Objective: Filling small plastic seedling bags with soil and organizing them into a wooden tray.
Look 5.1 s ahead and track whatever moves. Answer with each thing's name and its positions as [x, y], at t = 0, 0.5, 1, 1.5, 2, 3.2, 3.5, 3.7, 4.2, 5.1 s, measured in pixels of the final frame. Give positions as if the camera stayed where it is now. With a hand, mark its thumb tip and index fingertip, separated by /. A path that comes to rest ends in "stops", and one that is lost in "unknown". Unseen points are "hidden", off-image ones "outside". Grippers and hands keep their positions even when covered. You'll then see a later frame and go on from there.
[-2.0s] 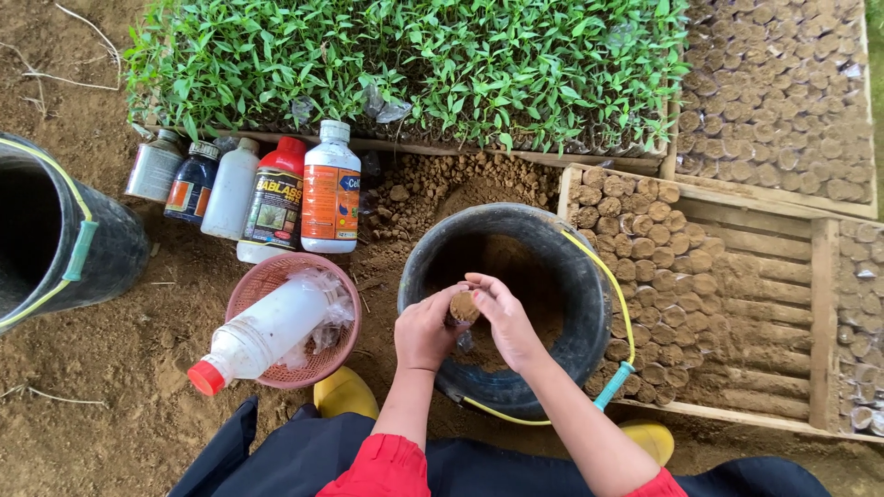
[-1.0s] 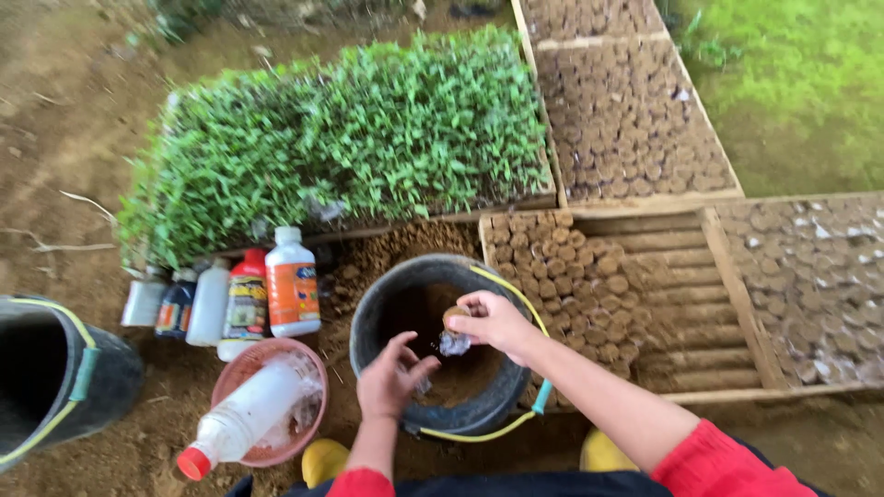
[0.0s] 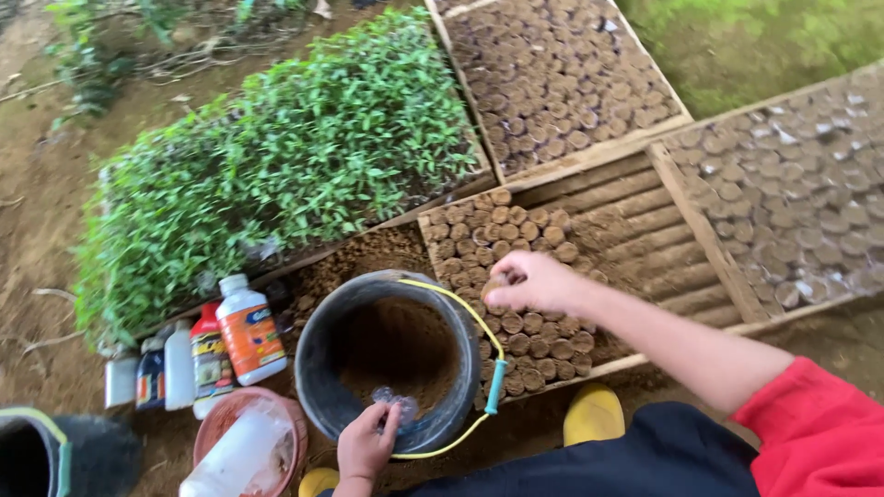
soil-filled plastic seedling bag: [496, 290] [618, 290] [614, 334] [603, 341] [601, 344] [606, 359] stops
small clear plastic seedling bag: [396, 406] [393, 396] [393, 387] [378, 392] [386, 389] [394, 391] [394, 386] [399, 380] [395, 388] [388, 375]
left hand: [394, 410]/[391, 421] [388, 405]/[385, 407] [387, 396]/[384, 399] [369, 401]/[368, 410] [377, 398]/[377, 406] [387, 398]/[383, 401] [386, 394]/[384, 395] [391, 389]/[391, 389] [384, 392]/[391, 392] [381, 390]/[376, 387]
right hand: [491, 302]/[493, 281] [606, 305]/[617, 292] [601, 357]/[611, 336] [590, 361]/[601, 359] [594, 363]/[593, 355] [617, 344]/[595, 340] [618, 331]/[625, 334] [545, 318]/[553, 320] [417, 396]/[413, 368] [401, 367]/[405, 378]

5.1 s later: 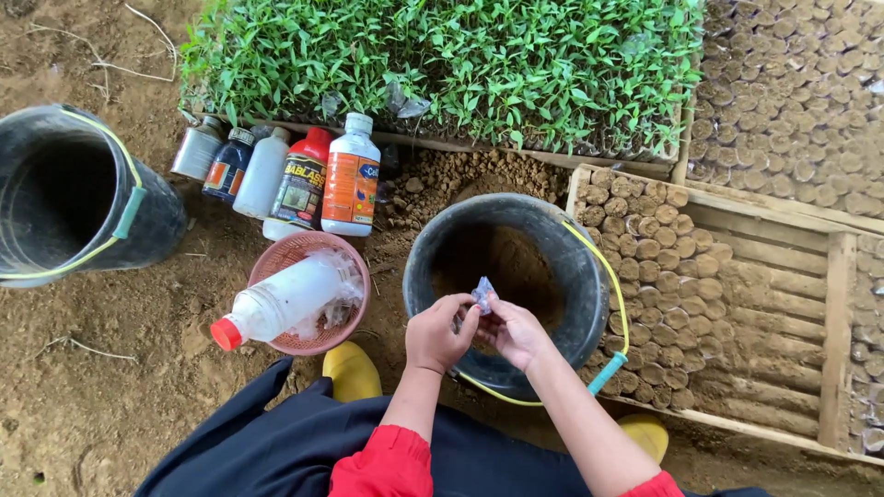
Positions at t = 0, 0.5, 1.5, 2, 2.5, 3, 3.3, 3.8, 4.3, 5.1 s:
left hand: [480, 309]/[473, 303] [475, 303]/[470, 305] [471, 299]/[468, 302] [476, 298]/[471, 296] [473, 297]/[469, 294] [471, 298]/[468, 292] [473, 297]/[469, 294] [473, 297]/[470, 294] [470, 303]/[475, 298] [463, 302]/[471, 291]
right hand: [490, 293]/[485, 304] [489, 292]/[497, 286] [490, 348]/[485, 340] [494, 307]/[491, 296] [485, 302]/[480, 290] [482, 314]/[479, 299] [500, 303]/[486, 284] [492, 303]/[492, 303] [490, 304]/[490, 303] [511, 302]/[485, 290]

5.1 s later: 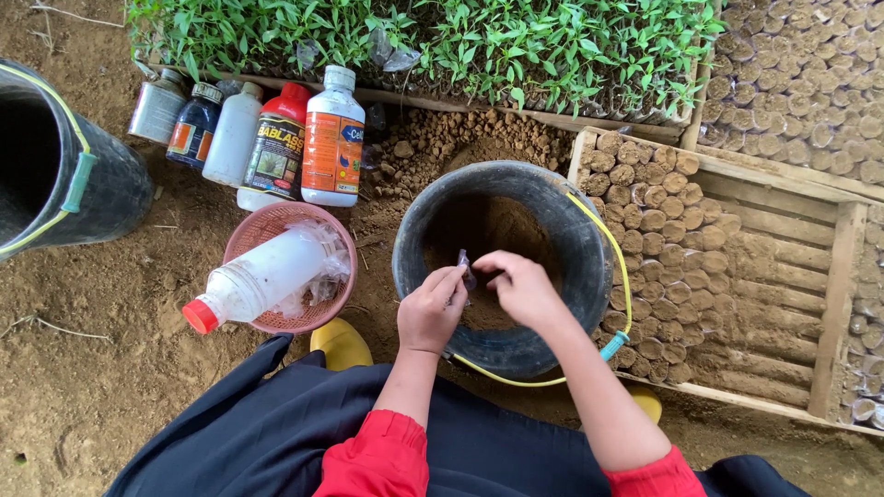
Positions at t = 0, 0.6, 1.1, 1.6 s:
right hand: [504, 281]/[476, 268] [488, 317]/[482, 309] [474, 285]/[469, 266] [489, 283]/[475, 272]

